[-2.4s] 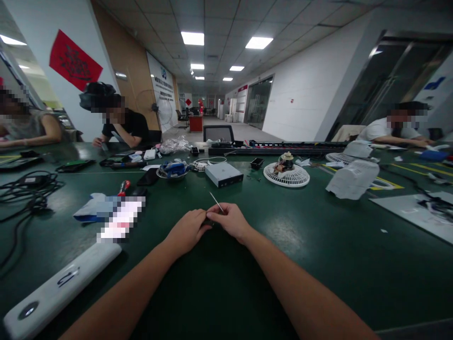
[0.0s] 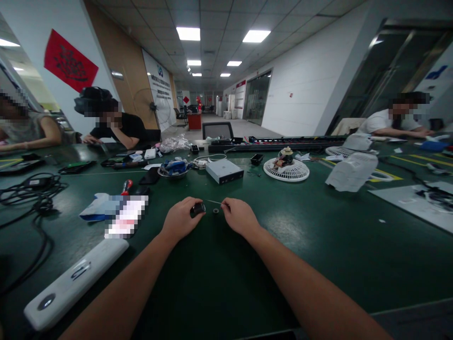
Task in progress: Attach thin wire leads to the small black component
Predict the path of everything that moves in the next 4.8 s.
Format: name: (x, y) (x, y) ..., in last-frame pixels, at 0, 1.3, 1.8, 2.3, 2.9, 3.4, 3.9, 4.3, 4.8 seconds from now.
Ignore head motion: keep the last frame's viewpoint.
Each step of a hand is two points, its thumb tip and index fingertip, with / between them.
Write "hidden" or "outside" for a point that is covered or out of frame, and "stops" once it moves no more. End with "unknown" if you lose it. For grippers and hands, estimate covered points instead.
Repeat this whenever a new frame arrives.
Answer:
small black component: (197, 210) (199, 212) (201, 212) (202, 214) (203, 215) (204, 216) (204, 218) stops
left hand: (202, 212)/(203, 203) (203, 217)/(204, 205) (199, 217)/(206, 203) (204, 218)/(209, 207) (207, 220)/(211, 207) (208, 223)/(212, 211) stops
right hand: (223, 206)/(221, 209) (216, 204)/(217, 210) (218, 208)/(216, 206) (217, 208)/(214, 206) (214, 213)/(211, 211) (213, 216)/(212, 215) (213, 218)/(213, 216) (213, 220)/(216, 220) (213, 219)/(213, 217)

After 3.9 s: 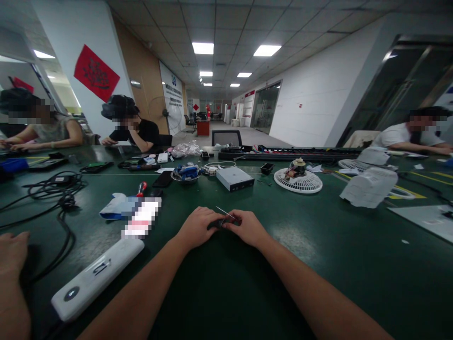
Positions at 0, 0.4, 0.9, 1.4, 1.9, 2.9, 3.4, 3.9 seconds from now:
small black component: (216, 224) (218, 225) (218, 225) (213, 215) stops
left hand: (218, 228)/(225, 219) (219, 230)/(228, 221) (221, 230)/(227, 219) (215, 220)/(217, 209) (212, 217)/(212, 207) (213, 219)/(215, 210) stops
right hand: (225, 225)/(225, 222) (225, 226)/(227, 227) (225, 225)/(225, 223) (235, 211)/(231, 212) (234, 213)/(229, 212) (235, 214)/(229, 215) stops

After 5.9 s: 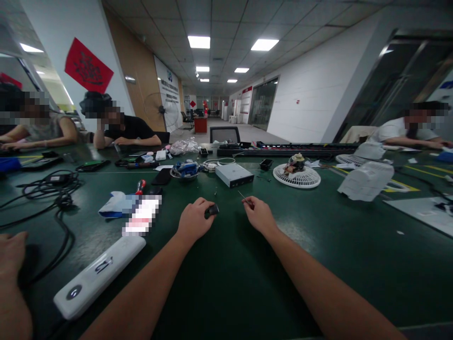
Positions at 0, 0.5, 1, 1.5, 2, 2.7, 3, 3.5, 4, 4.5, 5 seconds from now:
small black component: (212, 211) (210, 209) (213, 210) (218, 211) (234, 229) (232, 226) (232, 226) (232, 226) (230, 224) (229, 223) (220, 213)
thin red-handled screwdriver: (245, 199) (241, 201) (241, 201) (240, 203) (235, 212) (234, 212) (233, 213) (232, 214) (235, 215) (234, 215) (233, 211)
left hand: (214, 214)/(214, 206) (213, 213)/(212, 205) (214, 215)/(214, 206) (221, 217)/(221, 202) (237, 238)/(239, 222) (234, 235)/(237, 221) (234, 234)/(237, 222) (234, 233)/(236, 221) (232, 230)/(234, 218) (231, 230)/(233, 217) (221, 219)/(220, 212)
right hand: (246, 204)/(242, 203) (243, 205)/(239, 206) (244, 206)/(239, 207) (243, 207)/(238, 208) (236, 214)/(230, 214) (236, 215)/(228, 215) (236, 218)/(228, 214) (235, 217)/(229, 215) (234, 217)/(229, 216) (233, 217)/(229, 216) (230, 216)/(232, 218)

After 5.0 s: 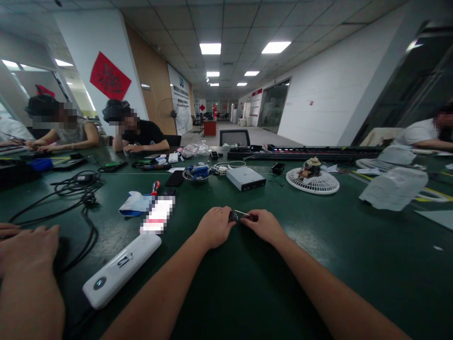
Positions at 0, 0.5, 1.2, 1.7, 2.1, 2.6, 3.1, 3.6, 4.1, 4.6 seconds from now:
left hand: (234, 222)/(233, 215) (231, 223)/(230, 216) (239, 229)/(236, 219) stops

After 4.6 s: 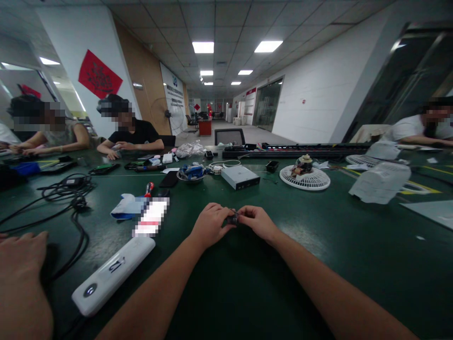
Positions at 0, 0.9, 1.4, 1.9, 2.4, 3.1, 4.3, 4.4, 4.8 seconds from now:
small black component: (230, 219) (218, 210) (220, 214) (221, 215) (221, 215) (224, 218) (218, 209) (219, 210) (226, 216)
thin red-handled screwdriver: hidden (240, 210) (238, 215) (239, 216) (239, 216) (241, 218) (247, 202) (247, 203) (245, 207)
small black and silver ring: (236, 218) (224, 209) (225, 214) (227, 215) (226, 215) (230, 222) hidden hidden (231, 215)
left hand: (233, 226)/(233, 217) (221, 215)/(220, 206) (221, 218)/(223, 210) (222, 219)/(225, 212) (222, 219)/(225, 211) (224, 221)/(228, 215) (221, 212)/(219, 202) (221, 215)/(221, 203) (229, 222)/(231, 211)
right hand: (235, 218)/(237, 219) (241, 211)/(240, 212) (239, 216)/(235, 216) (240, 217)/(238, 218) (240, 216)/(238, 217) (242, 217)/(240, 220) (245, 207)/(238, 208) (243, 208)/(237, 206) (238, 213)/(234, 210)

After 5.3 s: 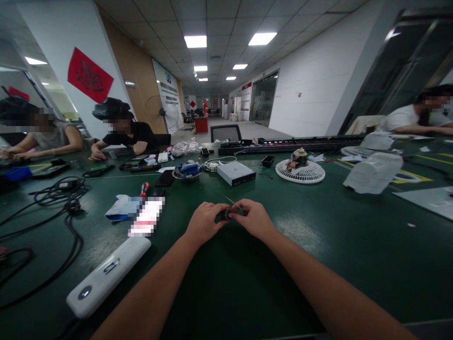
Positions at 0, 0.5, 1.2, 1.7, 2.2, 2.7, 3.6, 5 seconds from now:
small black component: (222, 215) (223, 218) (215, 209) (215, 211) (215, 212) (214, 211) (215, 209) (222, 214)
small black and silver ring: (227, 214) (228, 216) (220, 208) (221, 211) (220, 212) (219, 210) (220, 208) (229, 213)
left hand: (226, 222)/(230, 208) (228, 221)/(232, 211) (216, 213)/(218, 205) (217, 214)/(221, 207) (215, 214)/(222, 207) (214, 213)/(221, 206) (217, 212)/(220, 203) (227, 220)/(226, 210)
right hand: (230, 215)/(231, 213) (228, 215)/(231, 212) (237, 209)/(231, 206) (238, 209)/(233, 207) (238, 210)/(233, 209) (236, 211)/(230, 211) (238, 210)/(239, 213) (230, 213)/(231, 212)

